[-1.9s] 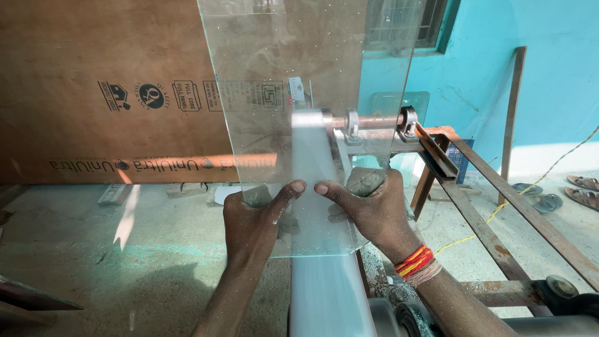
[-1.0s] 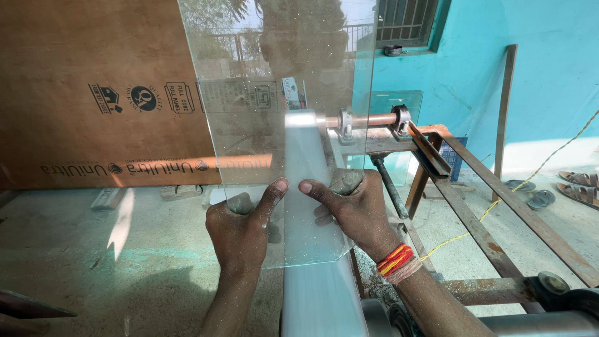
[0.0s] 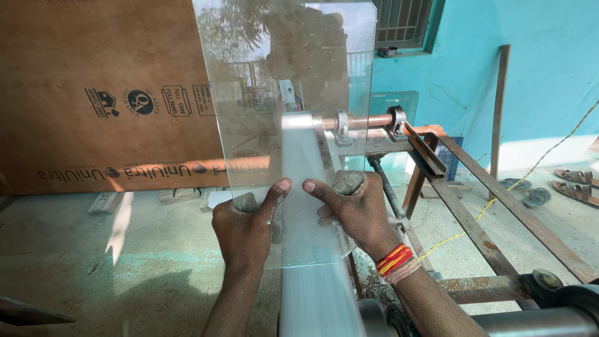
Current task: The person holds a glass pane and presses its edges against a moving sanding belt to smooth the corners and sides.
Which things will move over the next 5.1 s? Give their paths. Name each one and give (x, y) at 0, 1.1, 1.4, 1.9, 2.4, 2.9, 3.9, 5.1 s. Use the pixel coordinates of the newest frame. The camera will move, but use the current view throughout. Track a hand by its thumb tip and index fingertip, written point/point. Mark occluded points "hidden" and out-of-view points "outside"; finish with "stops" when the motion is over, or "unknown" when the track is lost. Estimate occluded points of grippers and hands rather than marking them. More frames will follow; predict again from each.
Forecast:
clear glass pane: (290, 133) (292, 133) (299, 134) (318, 132) (335, 132) stops
left hand: (287, 187)/(276, 213) (289, 184)/(278, 208) (294, 181)/(284, 202) (310, 180)/(301, 206) (317, 181)/(311, 194) stops
right hand: (308, 188)/(318, 195) (310, 184)/(320, 190) (315, 181)/(326, 185) (332, 180)/(348, 189) (345, 179)/(360, 186) (344, 178)/(362, 189) stops

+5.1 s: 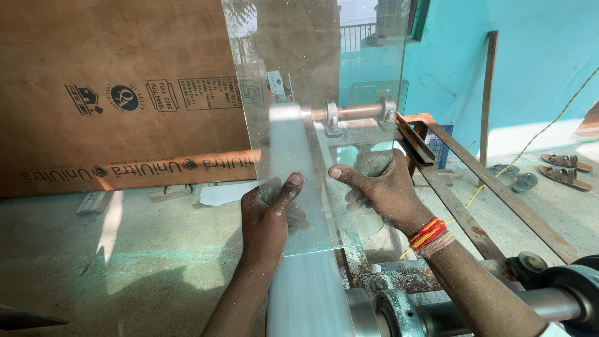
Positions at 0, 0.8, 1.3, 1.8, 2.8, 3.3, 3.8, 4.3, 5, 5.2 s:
clear glass pane: (319, 124) (314, 123) (318, 123) (320, 122) (322, 125) (323, 124) (325, 123) (327, 123) (332, 123) (326, 125)
left hand: (299, 176)/(298, 189) (295, 176)/(295, 189) (298, 177)/(297, 188) (298, 175)/(299, 187) (301, 172)/(300, 189) (301, 171)/(303, 187) (302, 172)/(304, 187) (302, 171)/(304, 184) (279, 158)/(297, 158) (277, 159)/(298, 161)
right hand: (332, 174)/(352, 184) (328, 173)/(348, 180) (332, 173)/(352, 175) (334, 171)/(353, 176) (336, 169)/(353, 172) (336, 167)/(354, 177) (337, 169)/(355, 174) (339, 168)/(356, 168) (339, 166)/(358, 155) (338, 168)/(359, 151)

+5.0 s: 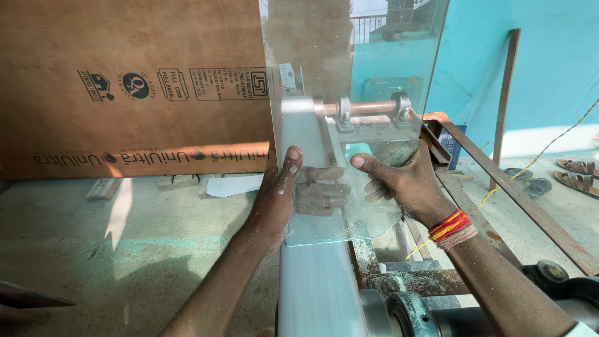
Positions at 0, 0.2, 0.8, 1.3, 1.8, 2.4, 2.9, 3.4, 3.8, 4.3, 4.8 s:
clear glass pane: (346, 119) (340, 120) (341, 120) (342, 120) (312, 121) (292, 122) (292, 122) (288, 123) (289, 121) (300, 122) (297, 125)
left hand: (293, 152)/(308, 153) (290, 154)/(310, 157) (293, 153)/(316, 167) (293, 156)/(310, 160) (266, 164)/(291, 174) (244, 165)/(281, 175) (245, 167)/(273, 176) (240, 170)/(252, 170) (242, 169)/(270, 174) (251, 170)/(282, 179) (253, 165)/(283, 187)
right hand: (352, 163)/(370, 152) (351, 164)/(371, 148) (351, 161)/(369, 157) (353, 160)/(369, 154) (329, 166)/(346, 178) (310, 171)/(323, 176) (311, 172)/(323, 175) (308, 172)/(322, 178) (310, 173)/(322, 176) (318, 171)/(331, 184) (319, 166)/(330, 178)

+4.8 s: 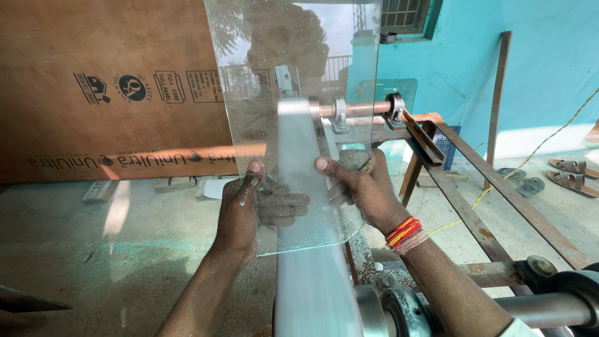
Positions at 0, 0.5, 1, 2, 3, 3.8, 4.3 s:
clear glass pane: (299, 124) (296, 126) (290, 126) (334, 123) (344, 116) (338, 115) (309, 116)
left hand: (255, 163)/(284, 186) (252, 161)/(282, 188) (249, 162)/(278, 187) (284, 161)/(300, 178) (290, 162)/(305, 169) (285, 167)/(303, 175) (265, 172)/(282, 175)
right hand: (320, 165)/(331, 177) (316, 164)/(330, 170) (312, 165)/(323, 174) (344, 164)/(359, 182) (353, 164)/(366, 176) (350, 166)/(360, 170) (330, 167)/(348, 182)

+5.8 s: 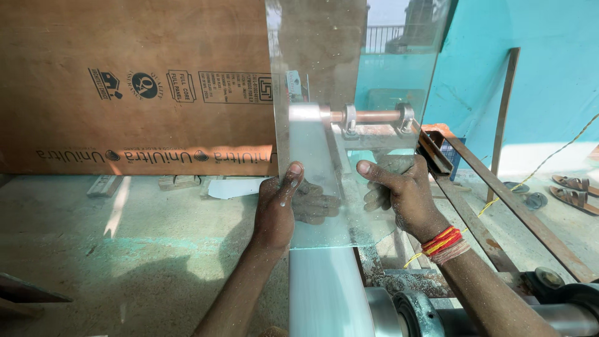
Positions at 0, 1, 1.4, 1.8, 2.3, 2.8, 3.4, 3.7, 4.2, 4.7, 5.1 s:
clear glass pane: (349, 122) (305, 125) (309, 112) (315, 143) (348, 203) (340, 211) (342, 212) (336, 220) (350, 207) (366, 210) (375, 208)
left hand: (296, 165)/(311, 168) (254, 174)/(274, 183) (235, 133)/(233, 167) (276, 97)/(222, 100) (333, 191)/(296, 168) (333, 197)/(289, 180) (293, 187)/(258, 155) (195, 210)/(178, 177) (245, 232)/(243, 226) (267, 230)/(261, 226) (280, 229)/(275, 224)
right hand: (361, 167)/(370, 179) (325, 173)/(335, 186) (355, 149)/(374, 125) (427, 129)/(534, 32) (435, 189)/(440, 187) (432, 193)/(431, 186) (429, 192)/(444, 162) (435, 193)/(439, 198) (442, 194)/(454, 213) (458, 195)/(464, 208) (463, 187)/(469, 201)

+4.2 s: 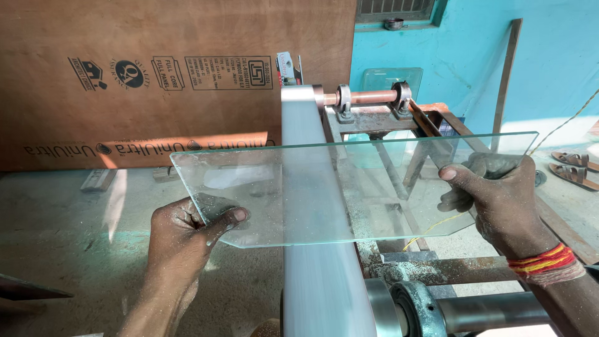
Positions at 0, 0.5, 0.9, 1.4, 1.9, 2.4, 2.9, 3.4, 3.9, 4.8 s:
clear glass pane: (348, 190) (365, 192) (374, 190) (392, 186) (390, 185) (388, 184) (389, 185) (381, 183) (368, 183) (368, 186)
left hand: (240, 220)/(238, 214) (263, 218)/(256, 213) (275, 216)/(271, 211) (295, 207)/(288, 205) (293, 207)/(287, 205) (291, 206)/(284, 202) (292, 205)/(283, 200) (285, 203)/(280, 199) (271, 206)/(268, 204) (274, 210)/(271, 208)
right hand: (444, 172)/(458, 192) (461, 172)/(467, 186) (467, 164)/(472, 179) (483, 160)/(492, 180) (480, 162)/(491, 182) (477, 161)/(487, 182) (478, 163)/(487, 179) (472, 159)/(480, 176) (457, 154)/(465, 171) (458, 157)/(465, 176)

